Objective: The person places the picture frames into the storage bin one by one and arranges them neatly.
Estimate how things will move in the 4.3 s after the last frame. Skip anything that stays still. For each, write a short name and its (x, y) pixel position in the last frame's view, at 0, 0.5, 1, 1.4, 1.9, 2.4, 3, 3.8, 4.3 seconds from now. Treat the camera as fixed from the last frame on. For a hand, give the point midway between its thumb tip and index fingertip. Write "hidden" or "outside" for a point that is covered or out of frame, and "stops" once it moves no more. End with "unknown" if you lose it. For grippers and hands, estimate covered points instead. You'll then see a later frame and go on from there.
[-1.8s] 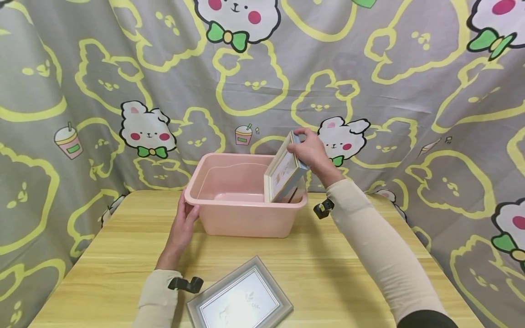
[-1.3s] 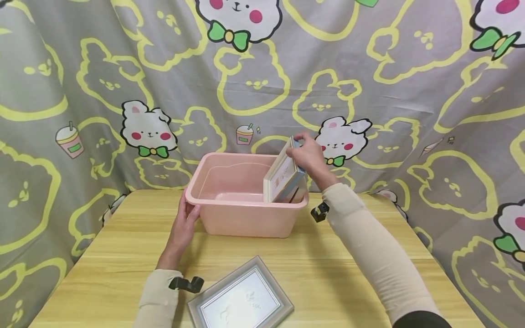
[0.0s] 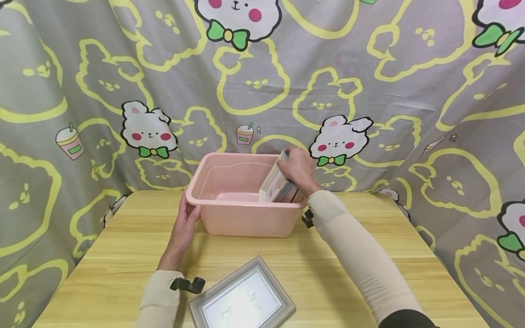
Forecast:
right hand: (284, 156) (282, 159) (281, 167) (283, 167) (286, 164) (281, 166) (278, 181) (273, 213) (268, 234)

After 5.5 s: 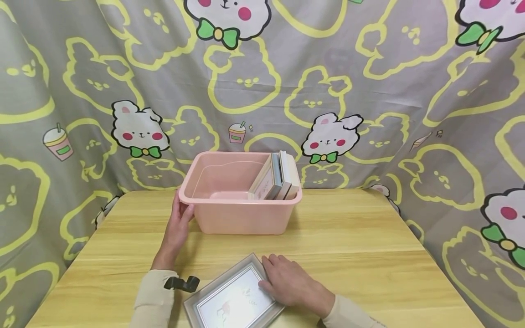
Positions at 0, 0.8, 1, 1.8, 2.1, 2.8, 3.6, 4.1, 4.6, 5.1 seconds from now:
silver-gray picture frame: (236, 299) (237, 299) (238, 299) (240, 297) (240, 297) (244, 297) (251, 296) (257, 296) (262, 296) (271, 294)
right hand: (261, 273) (267, 283) (269, 284) (268, 279) (266, 272) (266, 267) (269, 259) (268, 259) (269, 259) (272, 257)

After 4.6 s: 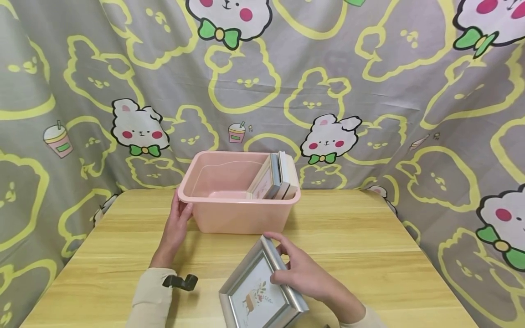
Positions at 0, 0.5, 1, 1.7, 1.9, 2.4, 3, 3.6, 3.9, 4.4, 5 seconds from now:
silver-gray picture frame: (260, 294) (269, 292) (274, 270) (285, 234) (286, 226) (288, 203) (289, 185) (287, 173) (286, 171) (283, 165) (281, 161)
right hand: (267, 257) (270, 255) (273, 232) (289, 190) (292, 182) (299, 158) (306, 141) (306, 134) (305, 132) stops

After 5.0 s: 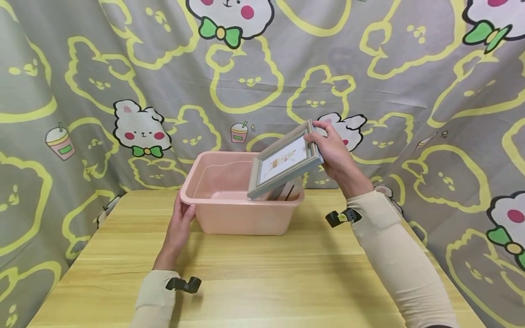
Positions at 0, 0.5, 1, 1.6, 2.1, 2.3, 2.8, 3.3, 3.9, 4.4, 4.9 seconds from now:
silver-gray picture frame: (284, 161) (283, 163) (282, 165) (278, 166) (274, 168) (272, 168) (269, 171) (265, 175) (262, 178) (260, 182) (258, 183)
right hand: (309, 128) (306, 133) (302, 135) (296, 136) (290, 139) (287, 140) (282, 142) (276, 146) (271, 151) (269, 156) (268, 160)

